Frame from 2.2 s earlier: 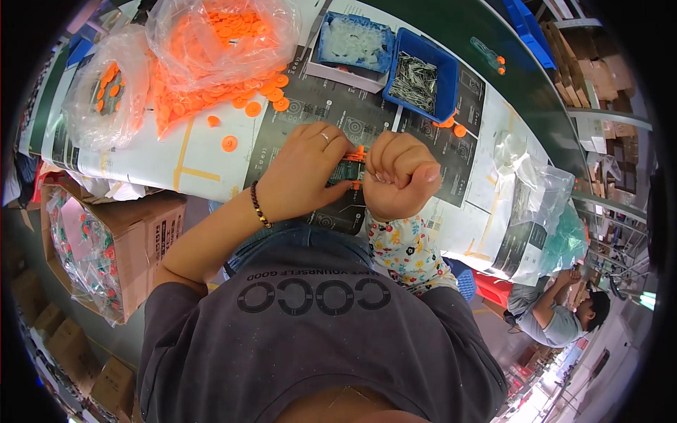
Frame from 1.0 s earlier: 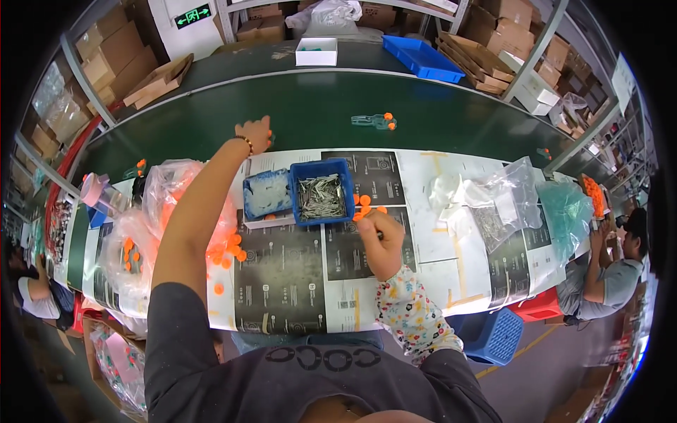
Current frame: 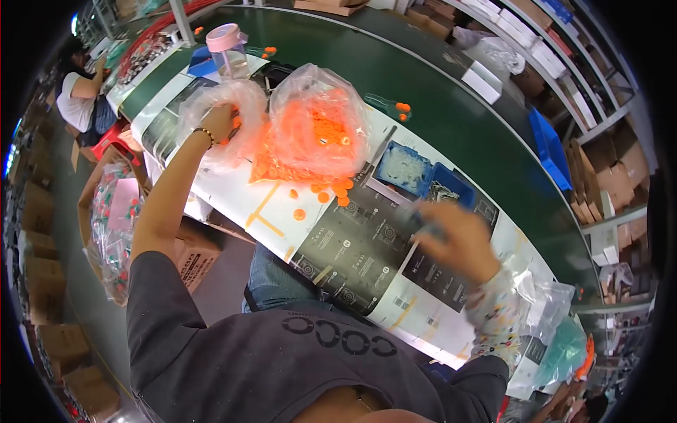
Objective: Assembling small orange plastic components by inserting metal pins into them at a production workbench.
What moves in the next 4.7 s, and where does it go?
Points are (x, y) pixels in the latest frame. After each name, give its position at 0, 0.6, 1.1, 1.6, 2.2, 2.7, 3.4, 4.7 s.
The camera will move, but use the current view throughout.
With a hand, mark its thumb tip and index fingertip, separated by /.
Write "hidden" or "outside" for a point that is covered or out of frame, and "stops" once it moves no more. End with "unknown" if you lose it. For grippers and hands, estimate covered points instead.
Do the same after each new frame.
clear green toy body with orange wheels: (418, 217) (373, 255) stops
orange plastic disc: hidden hidden hidden hidden (285, 161) (275, 185) (292, 183) (382, 233)
small dark hand tool: hidden hidden hidden hidden (456, 175) (446, 161) (447, 159) (419, 252)
left hand: (226, 117)/(229, 113) (246, 112)/(249, 108) (237, 118)/(238, 116) (228, 113)/(224, 115) (280, 167)/(281, 158) (270, 189)/(270, 177) (282, 185)/(286, 176) (325, 124)/(326, 118)
right hand: (423, 234)/(424, 203) (394, 241)/(398, 223) (429, 205)/(434, 200) (436, 200)/(438, 199) (444, 176)/(446, 174) (440, 160)/(441, 161) (442, 158)/(445, 158) (392, 239)/(395, 239)

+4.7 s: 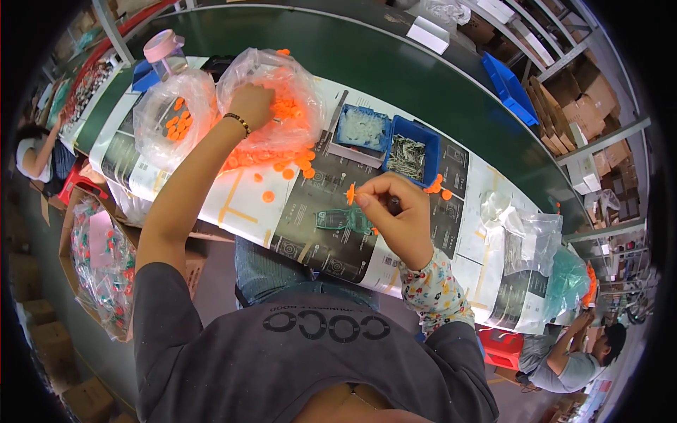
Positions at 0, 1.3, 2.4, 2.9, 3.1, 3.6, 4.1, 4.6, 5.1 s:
clear green toy body with orange wheels: (344, 220) (344, 220) (344, 220) (363, 221) (362, 220) (357, 226) (357, 226) (362, 227) (354, 223)
orange plastic disc: (351, 194) (342, 186) (355, 203) (360, 209) stops
orange plastic disc: hidden (334, 183) (354, 200) (359, 206) (360, 207) stops
small dark hand tool: (394, 204) (375, 202) (391, 202) hidden hidden hidden hidden hidden hidden
left hand: (272, 104)/(271, 98) (322, 181)/(330, 178) (355, 210)/(354, 196) (366, 229)/(374, 179) (362, 230)/(372, 181) (354, 233)/(361, 210) (353, 235)/(358, 212) (355, 235)/(359, 209) (347, 230)/(361, 201)
right hand: (362, 198)/(366, 197) (350, 191)/(353, 187) (365, 206)/(366, 198) (372, 211)/(373, 205) (369, 209)/(372, 204) (405, 182)/(390, 212) (410, 193)/(384, 213) (422, 194)/(396, 216) (465, 179)/(443, 200)

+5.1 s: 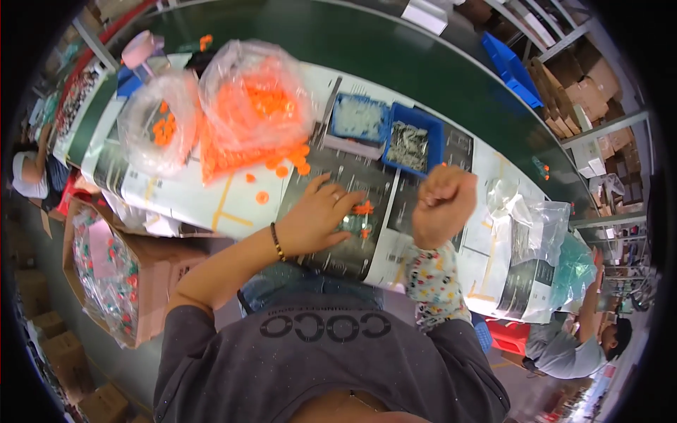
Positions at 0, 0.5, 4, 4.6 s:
clear green toy body with orange wheels: (353, 220) (348, 64) (286, 47) (286, 47)
left hand: (345, 229)/(359, 199) (341, 65)/(350, 52) (165, 132)/(163, 126) (160, 134)/(160, 125)
right hand: (470, 174)/(447, 197) (376, 204)/(388, 211) (380, 214)/(395, 225) (379, 215)/(390, 224)

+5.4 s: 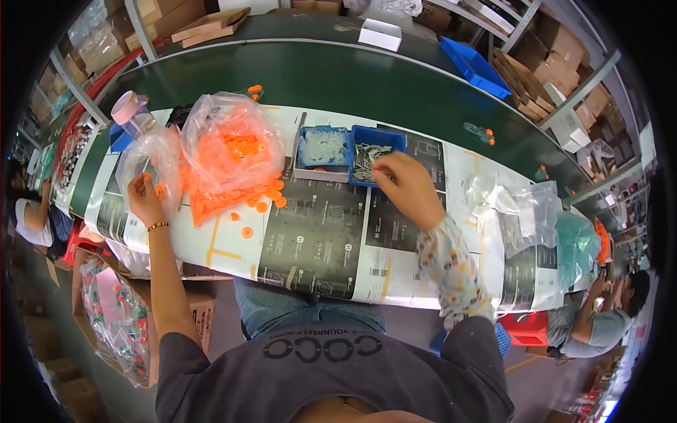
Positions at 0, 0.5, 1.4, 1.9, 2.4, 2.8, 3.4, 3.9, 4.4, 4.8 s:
orange plastic disc: hidden (278, 203) (267, 231) (262, 233) (269, 231) (259, 223) (294, 201) (301, 204) (337, 205) (321, 197)
metal pin: hidden hidden hidden hidden hidden hidden (300, 200) (305, 203) (334, 205) (318, 197)
small dark hand tool: hidden hidden hidden hidden hidden hidden (339, 208) (340, 214) (374, 208) (358, 201)
left hand: (146, 177)/(143, 175) (272, 208)/(269, 197) (263, 233)/(261, 223) (258, 233)/(258, 225) (263, 232)/(262, 223) (250, 224)/(251, 216) (279, 202)/(286, 195) (281, 200)/(288, 190) (243, 147)/(239, 142) (259, 160)/(262, 152)
right hand: (378, 170)/(382, 168) (369, 171)/(372, 166) (381, 165)/(382, 160) (379, 165)/(382, 161) (326, 128)/(329, 128) (318, 129)/(322, 126) (310, 200)/(311, 197) (312, 205)/(313, 202) (344, 206)/(343, 205) (330, 196)/(330, 195)

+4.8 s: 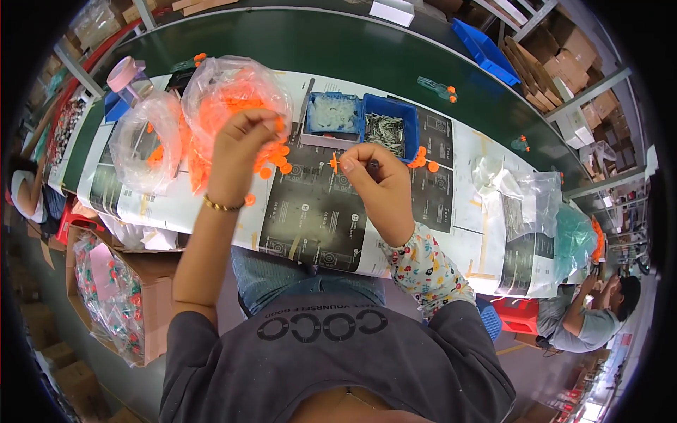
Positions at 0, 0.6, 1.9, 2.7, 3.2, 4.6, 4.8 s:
clear green toy body with orange wheels: (437, 89) (437, 89) (437, 89) (437, 89) (405, 75) (324, 199) (325, 199)
orange plastic disc: (334, 163) (320, 162) (338, 181) (379, 185) (374, 180) hidden hidden
orange plastic disc: (279, 125) (310, 161) (332, 179) (379, 181) (374, 177) hidden hidden
metal pin: (331, 163) (315, 161) hidden hidden hidden hidden hidden
small dark hand tool: (373, 169) (354, 179) (365, 206) (410, 193) hidden hidden hidden
left hand: (267, 122)/(269, 114) (297, 159)/(306, 155) (317, 175)/(324, 172) (378, 183)/(381, 157) (381, 80)/(395, 61) (340, 208)/(336, 162) (340, 209)/(335, 165)
right hand: (344, 162)/(343, 161) (330, 161)/(331, 160) (342, 185)/(345, 183) (384, 188)/(387, 178) (377, 186)/(383, 182) (343, 193)/(341, 181) (343, 194)/(342, 181)

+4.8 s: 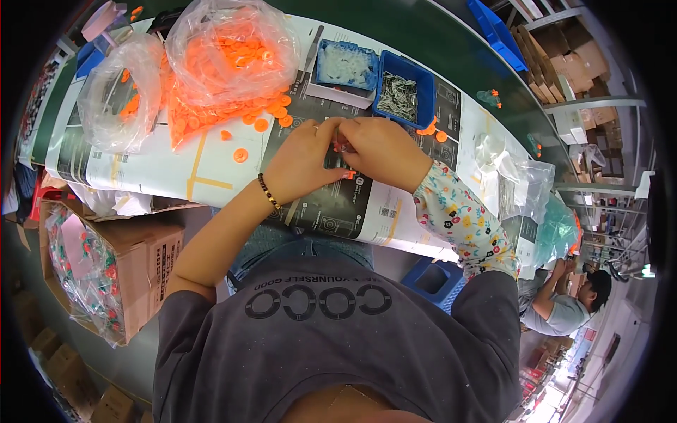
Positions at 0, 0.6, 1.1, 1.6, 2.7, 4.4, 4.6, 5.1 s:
clear green toy body with orange wheels: (335, 160) (338, 160) (337, 162) (340, 158) outside stops
clear green toy body with orange wheels: (489, 98) (489, 98) (489, 98) (489, 98) (465, 54) (325, 181) stops
orange plastic disc: hidden hidden hidden hidden hidden (133, 86) (162, 124) (313, 95)
small dark hand tool: hidden hidden hidden hidden hidden (393, 49) (381, 46) (381, 124)
left hand: (342, 170)/(341, 121) (342, 172)/(340, 142) (339, 173)/(338, 148) (335, 172)/(339, 142) (134, 74)/(131, 58) (127, 102)/(130, 96) (154, 130)/(154, 119) (290, 96)/(303, 89)
right hand: (347, 153)/(347, 139) (403, 114)/(397, 140) (407, 126)/(379, 149) (396, 115)/(377, 139) (465, 61)/(464, 47) (379, 49)/(380, 48) (373, 46)/(374, 46) (339, 95)/(342, 92)

